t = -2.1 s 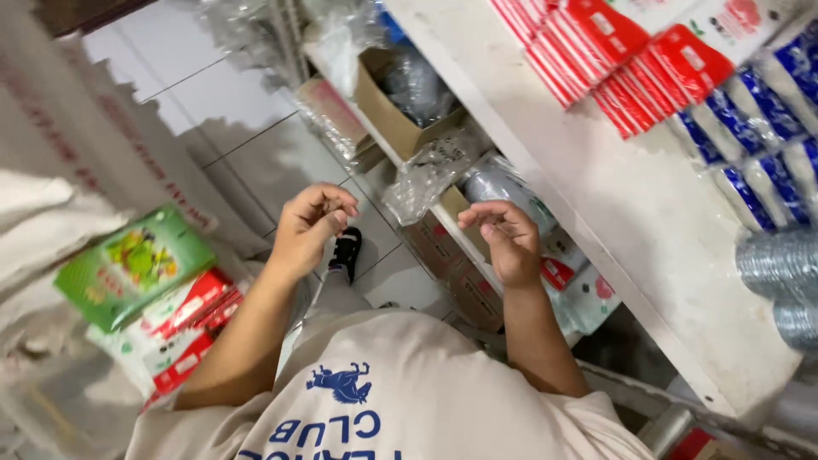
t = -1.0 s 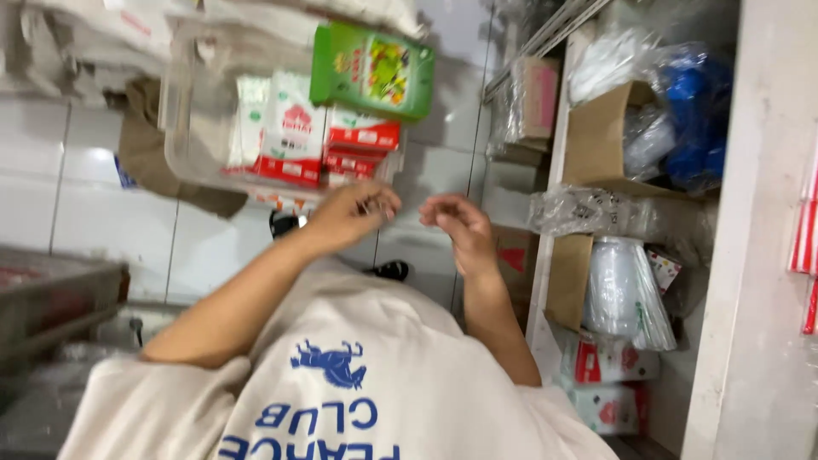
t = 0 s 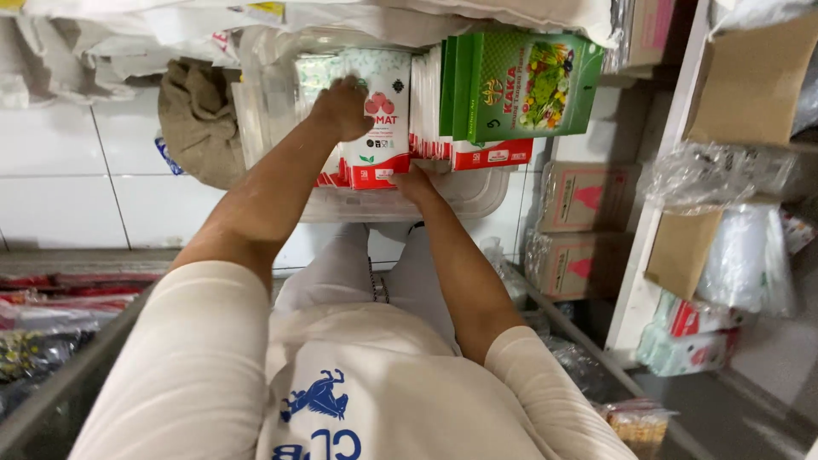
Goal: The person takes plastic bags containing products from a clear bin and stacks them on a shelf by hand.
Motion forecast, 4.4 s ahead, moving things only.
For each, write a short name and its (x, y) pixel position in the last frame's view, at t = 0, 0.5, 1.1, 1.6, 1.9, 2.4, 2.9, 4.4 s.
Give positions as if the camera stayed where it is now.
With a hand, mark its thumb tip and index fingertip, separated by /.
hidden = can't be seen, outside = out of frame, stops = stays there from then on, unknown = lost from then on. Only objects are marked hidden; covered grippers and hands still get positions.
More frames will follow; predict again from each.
white and red TOMAT plastic pack: (377, 118) (376, 127) (364, 187) (390, 184) (427, 229) (482, 260) (631, 220) outside
left hand: (366, 122)/(359, 90) (354, 102)/(354, 59) (311, 118)/(327, 103) (217, 249)/(421, 157) (294, 189)/(431, 152) (377, 241)/(476, 137) (607, 203)/(625, 134) outside
right hand: (390, 176)/(392, 165) (397, 179)/(402, 170) (421, 233)/(413, 202) (455, 270)/(464, 206) (347, 317)/(375, 277) (370, 286)/(419, 183) (584, 283)/(698, 168) outside

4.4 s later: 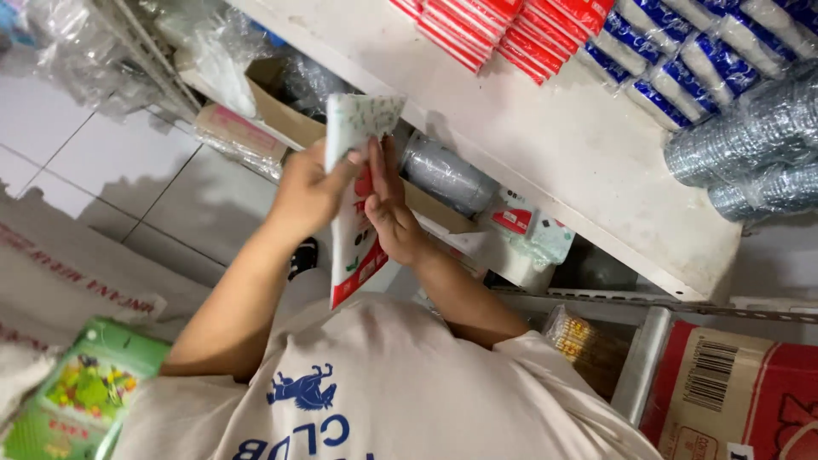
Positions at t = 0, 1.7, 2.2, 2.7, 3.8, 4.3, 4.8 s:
white and red TOMAT plastic pack: (357, 192) hidden hidden outside hidden hidden hidden
right hand: (370, 198)/(379, 138) (386, 9)/outside (385, 41)/(387, 15) (429, 141)/(421, 121) (356, 323)/(339, 317) (239, 436)/(229, 438) (221, 429)/(224, 417)

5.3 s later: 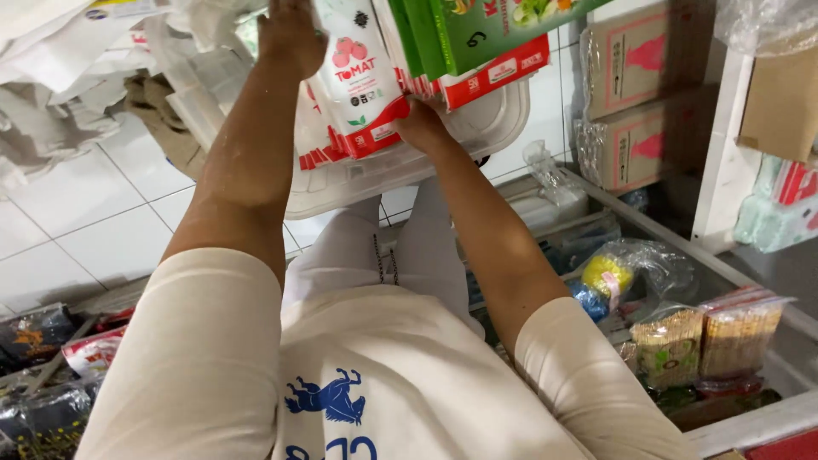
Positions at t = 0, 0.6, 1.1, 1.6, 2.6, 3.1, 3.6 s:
white and red TOMAT plastic pack: (355, 66) (337, 111) (384, 192) (759, 119) outside outside outside
left hand: (327, 34)/outside (293, 96)/(279, 83) (264, 242)/(366, 117) (714, 57)/outside outside outside outside
right hand: (395, 124)/(400, 106) (395, 133)/(384, 120) (479, 241)/(451, 213) (569, 282)/(631, 197) outside outside outside

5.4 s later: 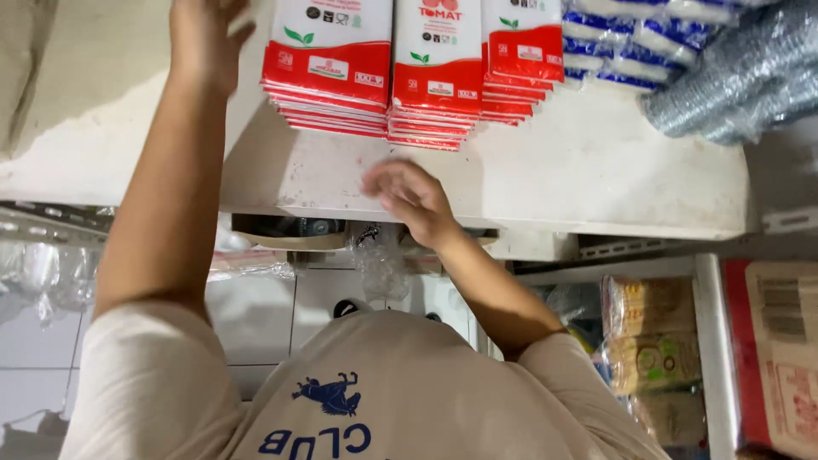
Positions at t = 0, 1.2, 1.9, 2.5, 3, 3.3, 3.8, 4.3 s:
right hand: (384, 199)/(374, 176) (466, 385)/(448, 387) outside outside outside outside outside outside

